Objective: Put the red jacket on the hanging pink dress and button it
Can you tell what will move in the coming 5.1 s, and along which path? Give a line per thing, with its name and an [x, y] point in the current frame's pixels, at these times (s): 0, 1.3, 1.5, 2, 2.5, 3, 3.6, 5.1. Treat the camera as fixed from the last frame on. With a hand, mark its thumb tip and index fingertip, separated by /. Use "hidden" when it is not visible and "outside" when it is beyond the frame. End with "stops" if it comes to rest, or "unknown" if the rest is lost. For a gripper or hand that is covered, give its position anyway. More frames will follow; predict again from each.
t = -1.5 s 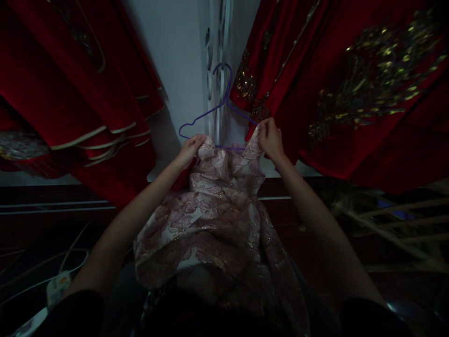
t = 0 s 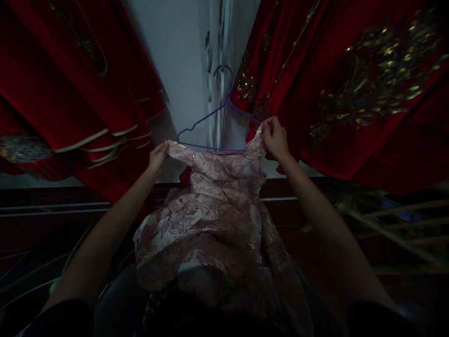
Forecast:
small red jacket with jeweled clasps: [185, 177] [185, 177] [185, 176] [182, 179] [174, 153] [177, 149] [188, 152] [185, 144]
left hand: [168, 141]/[172, 144] [184, 151]/[183, 151] [191, 165]/[190, 161] [181, 171]/[177, 168] [170, 128]/[173, 129] [170, 114]/[170, 120] [212, 108]/[206, 110] [202, 122]/[197, 123]
right hand: [264, 121]/[262, 123] [260, 123]/[260, 128] [261, 123]/[260, 129] [260, 123]/[260, 129] [260, 123]/[260, 127] [260, 124]/[259, 126] [255, 122]/[255, 127] [218, 143]/[214, 145]

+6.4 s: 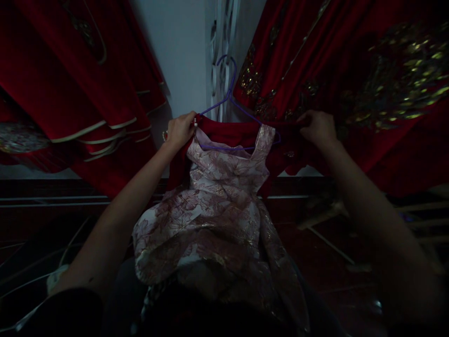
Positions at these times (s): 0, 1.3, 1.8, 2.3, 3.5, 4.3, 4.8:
small red jacket with jeweled clasps: [228, 133] [222, 140] [222, 142] [222, 140] [223, 140] [222, 147] [222, 149]
purple plastic hanger: [229, 113] [229, 102] stops
left hand: [197, 124]/[200, 120] [220, 155]/[220, 147] [216, 153]/[214, 149] [217, 156]/[221, 153] [226, 159]/[227, 157] [224, 174]/[222, 164] [236, 187]/[232, 173]
right hand: [303, 130]/[297, 124] [225, 158]/[227, 149] [228, 152]/[226, 145] [226, 151]/[225, 144] [226, 154]/[225, 144] [243, 169]/[242, 151] [237, 182]/[232, 160]

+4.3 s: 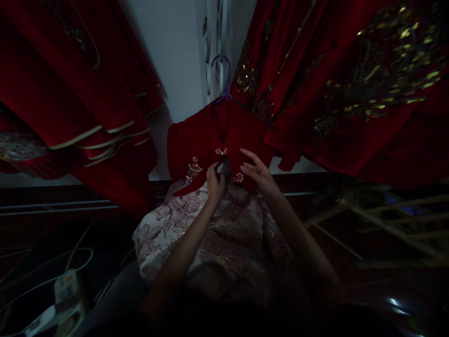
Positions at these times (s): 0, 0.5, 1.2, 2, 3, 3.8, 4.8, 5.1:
left hand: [224, 173]/[221, 164] [236, 186]/[232, 172] [209, 178]/[207, 170] [240, 194]/[237, 185] [211, 177]/[197, 163] [204, 172]/[194, 160] [198, 163]/[195, 157] [195, 164]/[194, 159]
right hand: [242, 168]/[241, 149] [236, 181]/[231, 159] [240, 194]/[239, 170] [229, 180]/[231, 172] [228, 178]/[231, 166] [206, 163]/[203, 162] [202, 162]/[197, 157] [202, 161]/[197, 156]

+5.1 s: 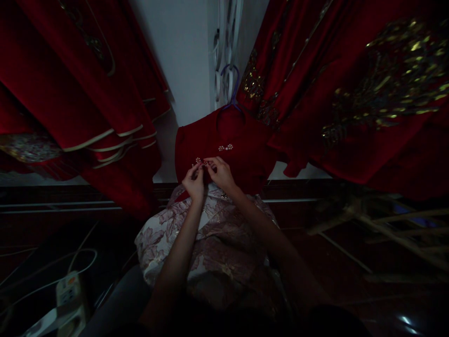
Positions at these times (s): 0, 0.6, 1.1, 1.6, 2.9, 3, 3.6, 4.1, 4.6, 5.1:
left hand: [201, 168]/[200, 163] [199, 174]/[200, 169] [201, 190]/[194, 182] [205, 191]/[202, 178] [217, 190]/[217, 187] stops
right hand: [209, 165]/[204, 160] [216, 174]/[209, 164] [223, 192]/[221, 185] [222, 196]/[224, 193] [224, 187]/[224, 184] [224, 187]/[224, 184] [224, 187]/[221, 185] stops

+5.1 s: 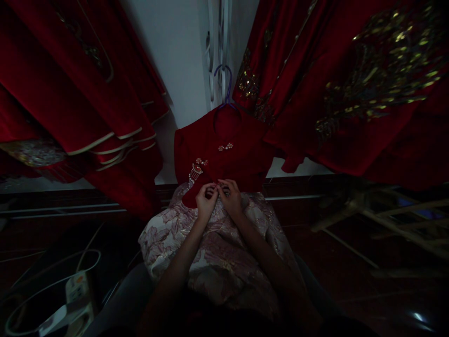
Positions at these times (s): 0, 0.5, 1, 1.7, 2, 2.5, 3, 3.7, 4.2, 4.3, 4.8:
left hand: [217, 189]/[215, 185] [217, 191]/[218, 189] [213, 191]/[211, 186] [220, 189]/[218, 187] [219, 189]/[216, 187] [219, 187]/[216, 185] [208, 165]/[213, 169] [208, 165]/[208, 162] [231, 170]/[235, 167] [227, 157]/[229, 151] [232, 151]/[229, 147]
right hand: [220, 187]/[219, 180] [221, 190]/[222, 184] [232, 187]/[231, 183] [228, 185]/[229, 182] [225, 185]/[225, 184] [224, 185]/[224, 185] [227, 188]/[230, 188] [223, 188]/[226, 188] stops

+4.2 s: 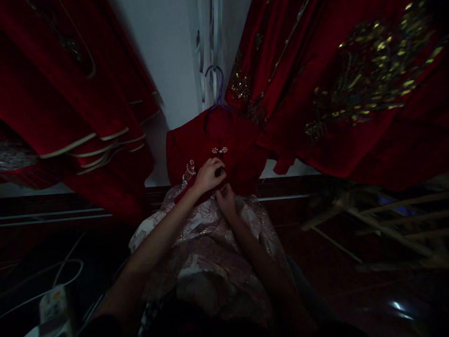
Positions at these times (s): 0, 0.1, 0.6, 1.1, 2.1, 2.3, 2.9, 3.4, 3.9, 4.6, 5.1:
small red jacket with jeweled clasps: [216, 153] [218, 156] [219, 158] [220, 158] [214, 128] [215, 132] [197, 161] [177, 192] stops
purple plastic hanger: [218, 108] [218, 108] [218, 108] [218, 108] [218, 108] [218, 108] [218, 108] [221, 118] [217, 118] stops
left hand: [224, 172]/[227, 169] [219, 159]/[221, 153] [224, 153]/[221, 150] [219, 148]/[219, 149] [168, 135]/[169, 131] [167, 134]/[169, 136] unknown
right hand: [218, 190]/[220, 190] [217, 191]/[220, 192] [216, 191]/[219, 193] [229, 174]/[229, 178] [258, 126]/[257, 116] [258, 132]/[257, 127] [267, 134]/[264, 128] [263, 130]/[259, 128] [273, 132]/[267, 130] [256, 162]/[253, 163] [285, 145]/[281, 142]

